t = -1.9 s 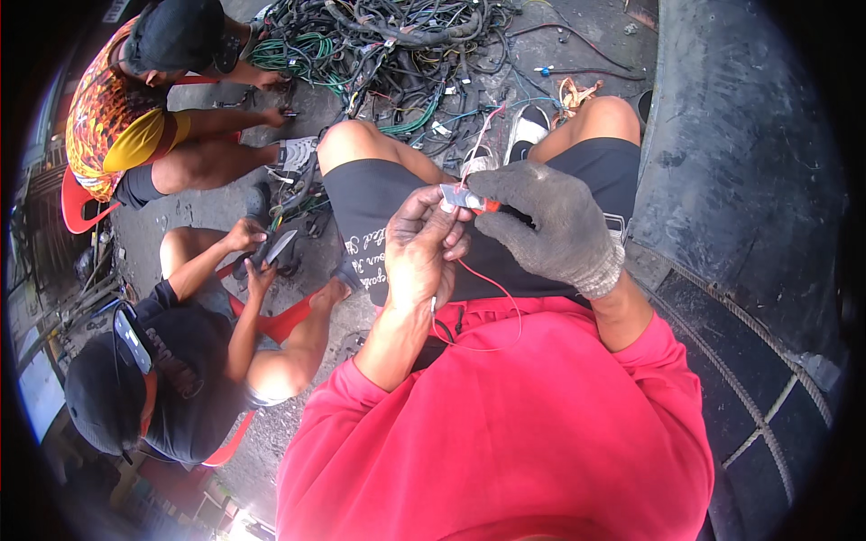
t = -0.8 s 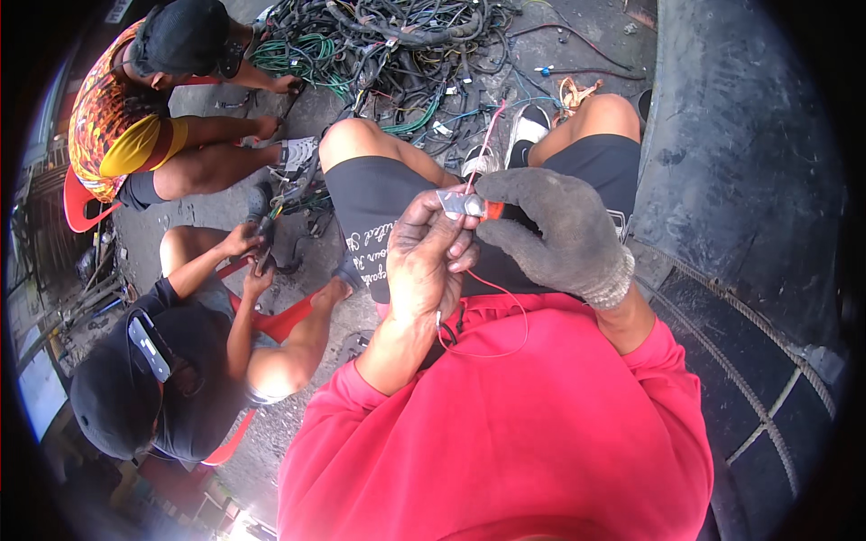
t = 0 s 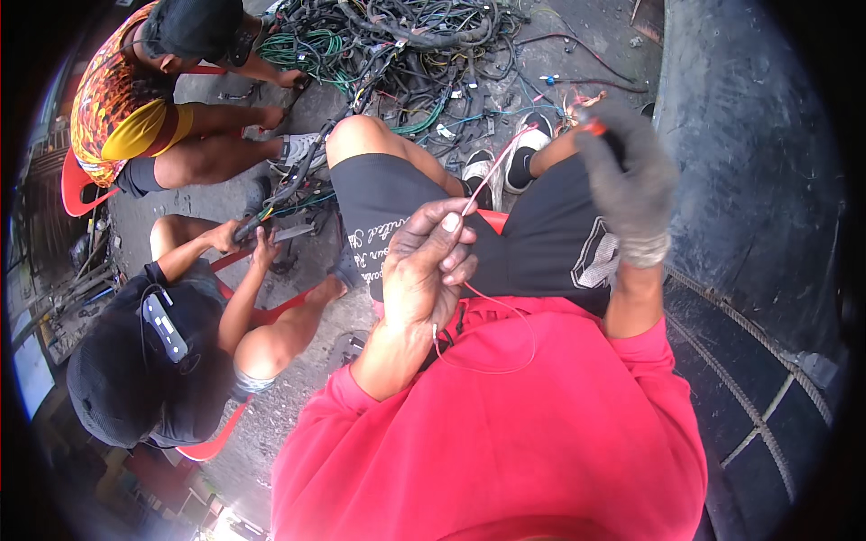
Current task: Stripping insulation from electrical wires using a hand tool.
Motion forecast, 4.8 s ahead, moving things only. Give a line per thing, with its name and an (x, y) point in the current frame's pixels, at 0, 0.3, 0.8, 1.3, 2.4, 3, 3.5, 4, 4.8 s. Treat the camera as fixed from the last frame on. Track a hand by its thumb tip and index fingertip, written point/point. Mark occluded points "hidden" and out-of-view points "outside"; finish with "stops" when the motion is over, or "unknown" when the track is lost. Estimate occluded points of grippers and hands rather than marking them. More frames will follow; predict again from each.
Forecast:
orange and black utility knife: (602, 134) (534, 202) (515, 209) (595, 125) (520, 200) (522, 217) (525, 215) (518, 208) (565, 189)
thin red wire: (464, 281) (475, 276) (472, 277) (466, 289) (475, 277) (478, 281) (484, 284) (477, 279) (488, 278)
left hand: (451, 217)/(460, 199) (459, 212)/(468, 190) (455, 217)/(463, 193) (451, 226)/(464, 201) (453, 220)/(463, 196) (453, 219)/(463, 195) (465, 225)/(468, 200) (455, 222)/(466, 193) (471, 217)/(488, 203)
right hand: (576, 149)/(585, 128) (531, 209)/(534, 178) (507, 225)/(509, 189) (573, 147)/(579, 123) (522, 197)/(530, 164) (515, 232)/(521, 192) (518, 231)/(521, 190) (511, 225)/(516, 187) (532, 169)/(538, 149)

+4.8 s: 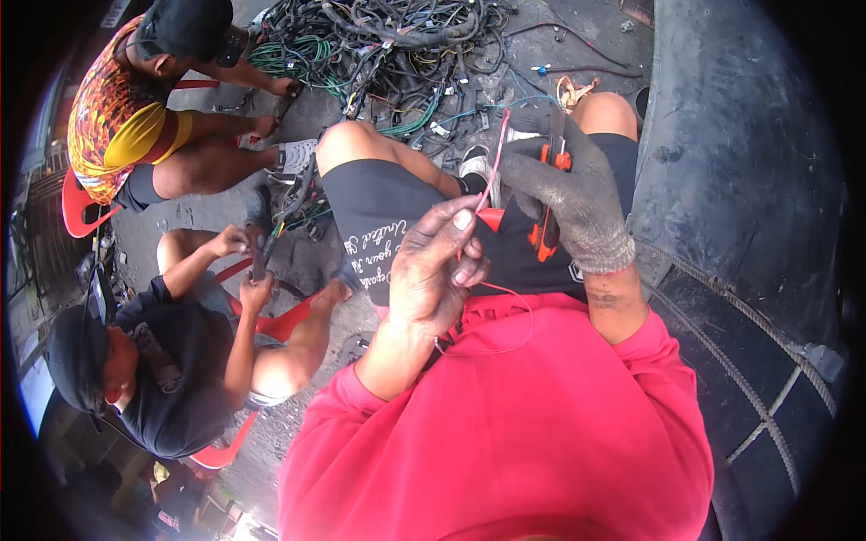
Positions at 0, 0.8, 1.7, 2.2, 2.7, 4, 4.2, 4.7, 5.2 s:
orange and black utility knife: (552, 183) (536, 132) (530, 120) (491, 189) (487, 200) (582, 117) (554, 155) (539, 162) (533, 164)
thin red wire: (476, 277) (474, 257) (473, 249) (461, 244) (468, 246) (465, 245) (467, 252) (469, 238) (472, 238)
left hand: (456, 217)/(474, 201) (473, 219)/(486, 204) (467, 209)/(481, 187) (442, 196)/(453, 177) (448, 200)/(456, 178) (441, 209)/(454, 180) (451, 211)/(460, 193) (452, 199)/(460, 179) (453, 195)/(465, 176)
right hand: (515, 164)/(522, 143) (500, 116)/(511, 102) (494, 113)/(508, 94) (491, 207)/(480, 148) (480, 222)/(476, 172) (572, 134)/(583, 93) (546, 172)/(558, 136) (525, 182)/(533, 141) (522, 188)/(527, 146)

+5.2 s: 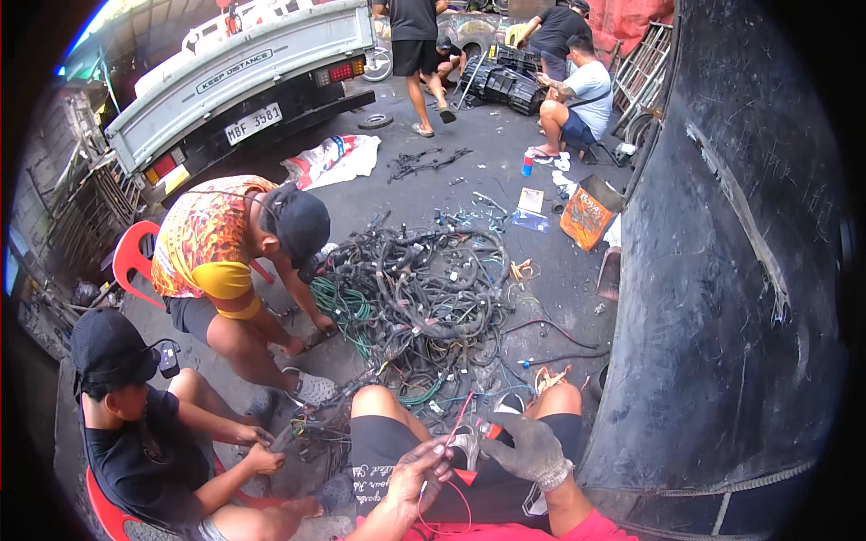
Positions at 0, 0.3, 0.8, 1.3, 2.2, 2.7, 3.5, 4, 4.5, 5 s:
orange and black utility knife: (497, 433) (493, 439) (466, 462) (466, 453) (515, 418) (469, 454) (498, 420) (480, 448) (478, 448) (494, 435)
left hand: (439, 449)/(449, 438) (440, 454)/(447, 444) (428, 455)/(440, 438) (426, 454)/(436, 435) (421, 456)/(436, 442) (426, 457)/(439, 440) (426, 463)/(438, 444) (428, 460)/(442, 441) (428, 466)/(441, 443) (434, 461)/(448, 443)
right hand: (487, 448)/(494, 421) (484, 452)/(489, 423) (456, 477)/(460, 445) (459, 464)/(461, 435) (509, 423)/(515, 402) (464, 466)/(462, 435) (489, 429)/(493, 406) (470, 460)/(472, 431) (473, 455)/(472, 429) (490, 440)/(486, 421)

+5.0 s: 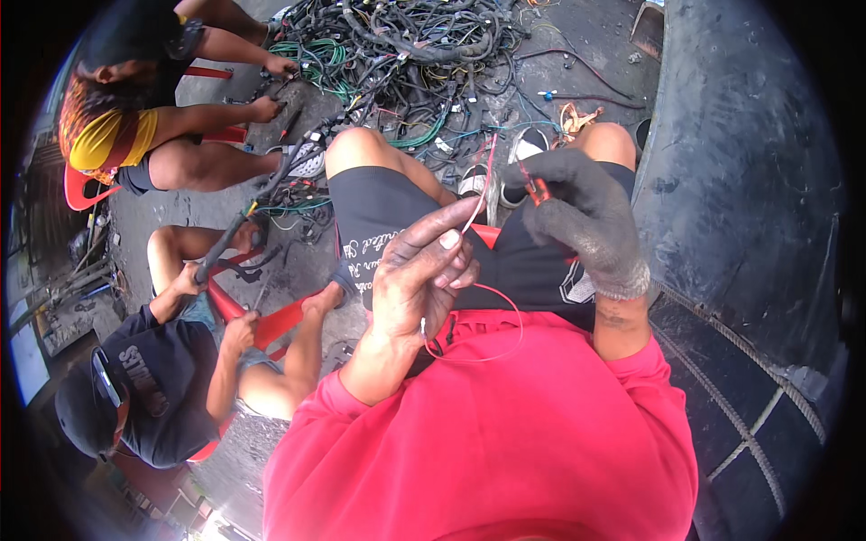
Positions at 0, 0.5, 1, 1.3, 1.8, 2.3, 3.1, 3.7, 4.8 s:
orange and black utility knife: (541, 196) (537, 169) (514, 155) (525, 158) (506, 150) (493, 141) (531, 111) (495, 201) (499, 217)
thin red wire: (471, 283) (470, 278) (476, 284) (472, 273) (462, 265) (481, 272) (484, 260) (460, 259) (454, 280)
left hand: (453, 240)/(470, 204) (454, 229)/(472, 211) (475, 241)/(486, 232) (458, 232)/(472, 222) (457, 219)/(472, 216) (485, 244)/(498, 238) (486, 239)/(491, 226) (457, 219)/(466, 211) (455, 222)/(465, 208)
right hand: (536, 204)/(527, 171) (535, 151)/(514, 141) (502, 139)/(497, 125) (511, 135)/(507, 125) (488, 160)/(495, 132) (471, 148)/(477, 126) (508, 136)/(508, 116) (491, 217)/(487, 186) (493, 228)/(488, 190)

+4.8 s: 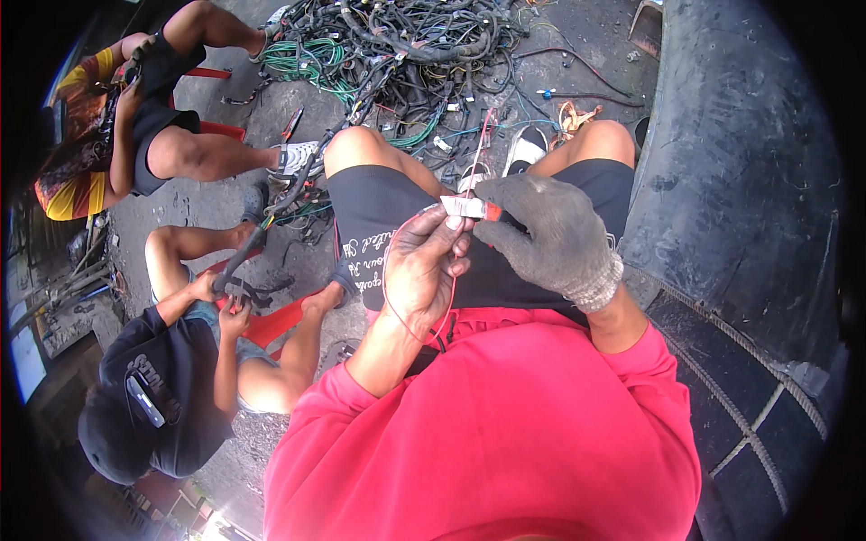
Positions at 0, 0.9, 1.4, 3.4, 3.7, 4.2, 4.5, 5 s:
orange and black utility knife: (498, 214) (522, 210) (496, 219) (503, 223) (501, 226) (501, 229) (500, 221) (545, 195)
left hand: (454, 219)/(463, 206) (447, 221)/(460, 196) (443, 225)/(454, 199) (450, 226)/(461, 208) (446, 229)/(455, 208) (448, 231)/(457, 210) (444, 231)/(450, 206) (438, 226)/(455, 204)
right hand: (491, 225)/(486, 187) (516, 220)/(515, 185) (488, 232)/(487, 200) (497, 238)/(493, 201) (491, 239)/(490, 203) (493, 242)/(489, 205) (493, 236)/(490, 197) (536, 213)/(543, 169)

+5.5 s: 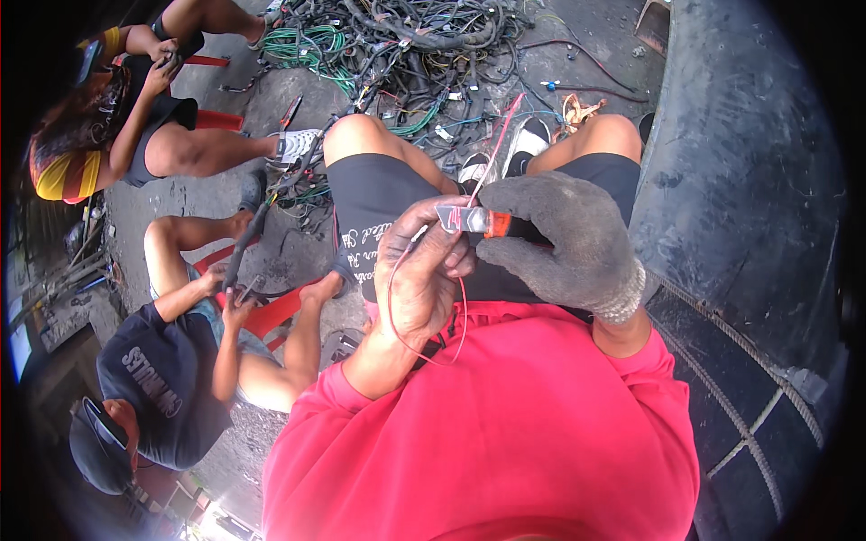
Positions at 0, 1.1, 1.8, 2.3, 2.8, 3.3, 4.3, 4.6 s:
orange and black utility knife: (506, 225) (562, 168) (506, 218) (514, 205) (523, 204) (561, 148) (529, 151) (554, 138)
thin red wire: (461, 279) (458, 273) (464, 274) (466, 280) (472, 284) (492, 251) (467, 245) (472, 224)
left hand: (448, 221)/(461, 198) (440, 214)/(457, 193) (451, 219)/(464, 194) (446, 222)/(463, 198) (470, 224)/(484, 203) (490, 247)/(501, 229) (477, 218)/(486, 201) (487, 236)/(494, 217)
right hand: (494, 245)/(496, 198) (549, 182)/(562, 146) (496, 237)/(494, 194) (516, 203)/(519, 170) (528, 211)/(515, 173) (570, 119)/(545, 113) (509, 135)/(504, 122) (537, 95)/(535, 91)

